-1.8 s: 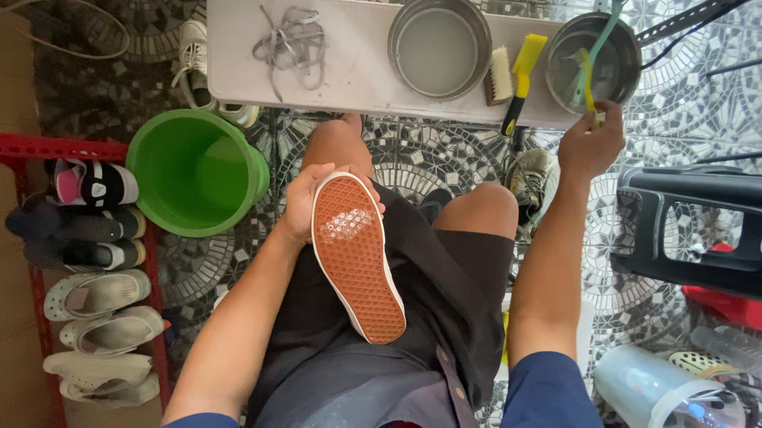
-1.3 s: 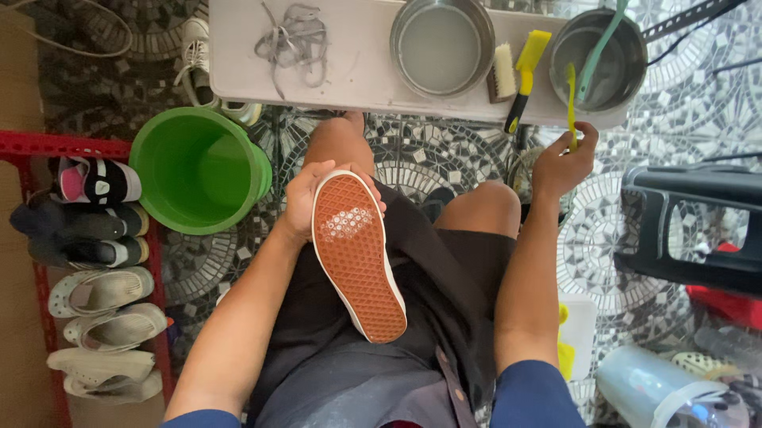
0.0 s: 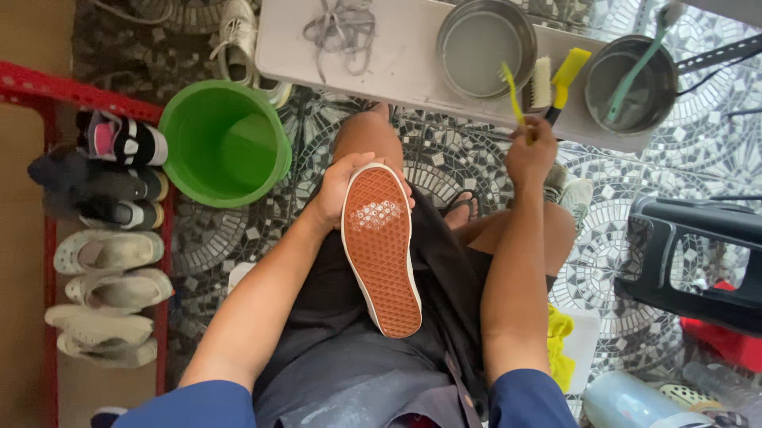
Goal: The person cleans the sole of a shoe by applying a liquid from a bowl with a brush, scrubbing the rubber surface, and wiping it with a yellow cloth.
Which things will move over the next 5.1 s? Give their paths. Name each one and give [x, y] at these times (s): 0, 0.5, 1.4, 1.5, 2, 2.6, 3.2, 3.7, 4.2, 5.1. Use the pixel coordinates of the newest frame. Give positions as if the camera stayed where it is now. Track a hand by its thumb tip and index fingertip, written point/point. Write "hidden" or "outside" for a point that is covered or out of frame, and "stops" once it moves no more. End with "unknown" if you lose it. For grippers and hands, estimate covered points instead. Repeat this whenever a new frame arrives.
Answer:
sneaker with brown waffle sole: [380, 250] [390, 253] [393, 252] [392, 255] [385, 254] [382, 252] [379, 241] [378, 214] [382, 223] [389, 212]
yellow toothbrush: [516, 102] [419, 222] [417, 227] [427, 229] [427, 214] [435, 207] [421, 223] [435, 223] [420, 227] [441, 195]
left hand: [370, 157]/[405, 178] [393, 157]/[416, 174] [399, 161]/[420, 179] [394, 166]/[416, 184] [382, 165]/[411, 185] [372, 164]/[403, 185] [362, 148]/[398, 171] [359, 115]/[394, 145] [387, 126]/[400, 148] [367, 102]/[407, 140]
right hand: [522, 129]/[521, 120] [412, 215]/[437, 203] [421, 218]/[442, 214] [430, 217]/[452, 212] [425, 205]/[448, 199] [433, 202]/[452, 193] [426, 218]/[448, 217] [446, 219]/[455, 228] [428, 222]/[438, 232] [449, 181]/[471, 188]

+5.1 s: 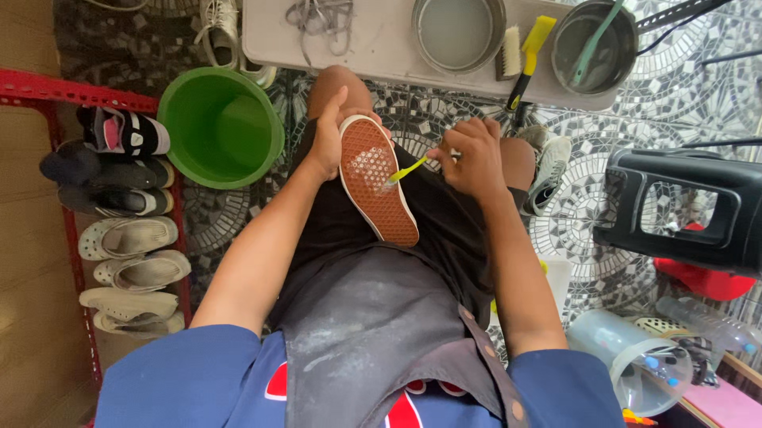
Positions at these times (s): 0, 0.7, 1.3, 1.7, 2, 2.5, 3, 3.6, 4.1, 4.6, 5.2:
yellow toothbrush: [419, 164] [416, 159] [410, 161] [409, 163] [408, 164] [406, 155] [400, 165] [383, 152] [592, 76] [575, 74] [567, 97]
left hand: [347, 87]/[386, 118] [349, 83]/[393, 119] [352, 81]/[395, 119] [351, 77]/[395, 116] [351, 79]/[393, 118] [352, 77]/[395, 117] [350, 78]/[392, 115] [347, 81]/[386, 114] [349, 85]/[386, 108] [341, 88]/[383, 112] [331, 97]/[367, 114]
right hand: [425, 151]/[445, 155] [416, 145]/[439, 147] [410, 147]/[432, 149] [407, 154]/[428, 151] [407, 153]/[425, 153] [410, 143]/[427, 142] [403, 152]/[423, 152] [390, 134]/[408, 141] [601, 98]/[603, 94] [580, 88]/[579, 83] [563, 121]/[570, 104]

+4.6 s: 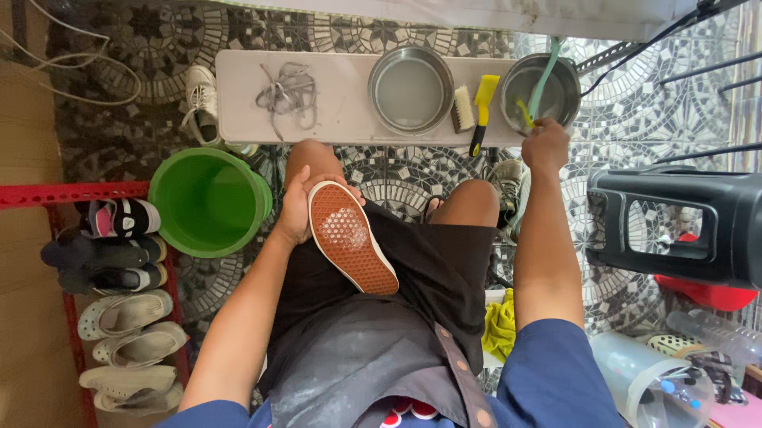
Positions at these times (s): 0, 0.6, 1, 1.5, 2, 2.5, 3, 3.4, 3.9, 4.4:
sneaker with brown waffle sole: [350, 239] [341, 241] [348, 240] [346, 237] [321, 249] [332, 253] [333, 244] stops
yellow toothbrush: [529, 119] [522, 142] [450, 112] [431, 110] [426, 122] [431, 129] [384, 181] [344, 194] [339, 196] [336, 181]
left hand: [305, 166]/[347, 181] [298, 174]/[334, 184] [315, 185]/[347, 178] [311, 172]/[348, 168] [300, 168]/[340, 177] [308, 171]/[347, 165] [316, 164]/[350, 164] [331, 162]/[358, 168] stops
right hand: [535, 131]/[534, 126] [523, 164]/[526, 148] [462, 139]/[459, 121] [448, 131]/[441, 115] [441, 141]/[437, 128] [445, 146]/[440, 134] [388, 171]/[396, 175] [339, 181]/[352, 177] [336, 174]/[352, 172] [339, 163]/[352, 161]

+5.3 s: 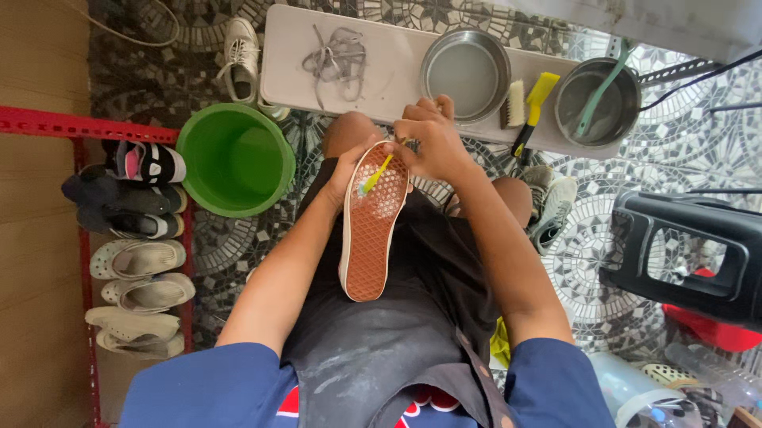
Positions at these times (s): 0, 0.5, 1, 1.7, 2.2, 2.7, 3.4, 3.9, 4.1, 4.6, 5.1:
yellow toothbrush: [385, 168] [377, 197] [396, 175] [385, 169] [376, 189] [406, 172] [405, 181] [410, 187] [405, 198] [403, 171] [389, 174]
right hand: [390, 149]/[403, 146] [377, 183]/[393, 178] [394, 158]/[415, 157] [386, 152]/[405, 154] [380, 172]/[392, 170] [414, 152]/[433, 164] [408, 167]/[422, 179] [414, 170]/[433, 173] [404, 187]/[426, 188] [408, 151]/[429, 163] [394, 164]/[405, 171]

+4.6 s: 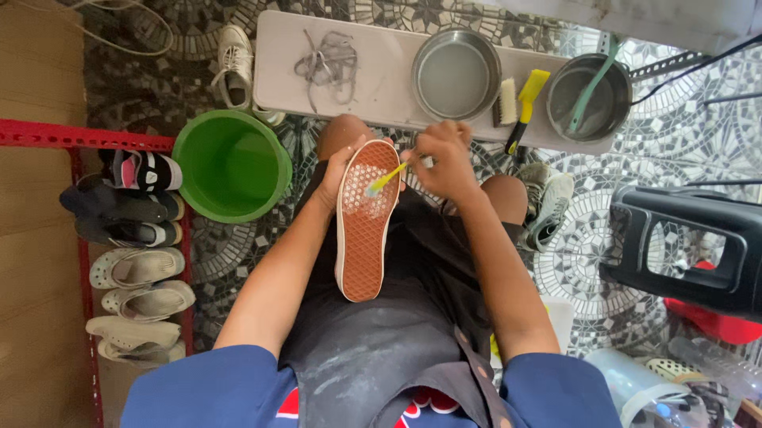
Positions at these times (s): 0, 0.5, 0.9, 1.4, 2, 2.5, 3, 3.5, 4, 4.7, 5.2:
yellow toothbrush: [398, 171] [383, 174] [373, 182] [384, 148] [372, 177] [379, 150] [374, 184] [389, 170] [404, 155] [409, 167] [417, 172]
left hand: [365, 137]/[395, 141] [369, 138]/[397, 144] [372, 134]/[394, 150] [376, 140]/[399, 155] [379, 138]/[394, 152] [379, 149]/[399, 153] [377, 145]/[390, 157] [374, 140]/[403, 151] [380, 136]/[409, 153] [372, 140]/[403, 145] [369, 137]/[403, 141]
right hand: [401, 151]/[423, 162] [388, 164]/[400, 170] [375, 166]/[391, 166] [391, 131]/[405, 130] [374, 161]/[373, 149] [381, 136]/[395, 130] [372, 170]/[384, 166] [394, 155]/[404, 152] [407, 140]/[423, 140] [410, 154]/[428, 156] [420, 159]/[434, 163]

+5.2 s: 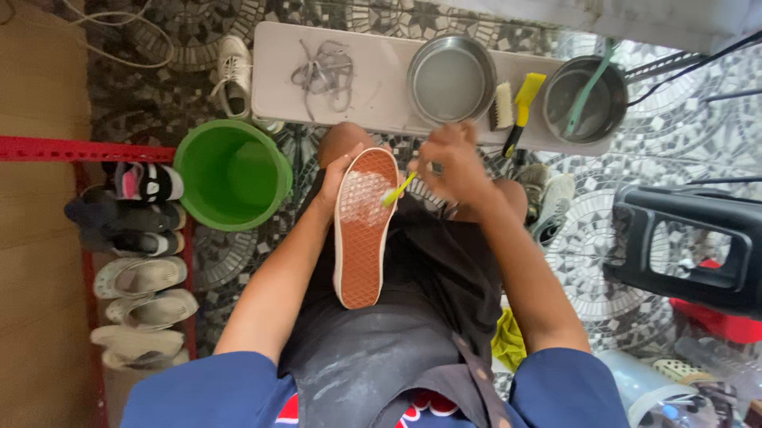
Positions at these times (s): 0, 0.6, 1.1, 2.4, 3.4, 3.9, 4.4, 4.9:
yellow toothbrush: [410, 180] [392, 182] [386, 160] [369, 188] [398, 182] [397, 197] [415, 178] [392, 200]
left hand: [361, 146]/[395, 149] [361, 144]/[393, 149] [367, 148]/[395, 153] [366, 150]/[380, 157] [364, 148]/[397, 155] [362, 150]/[395, 152] [366, 152]/[394, 156] [364, 147]/[393, 150]
right hand: [413, 166]/[426, 170] [393, 167]/[410, 167] [391, 144]/[407, 146] [374, 174]/[385, 174] [398, 167]/[412, 174] [398, 182]/[414, 186] [415, 164]/[433, 170] [397, 185]/[411, 188]

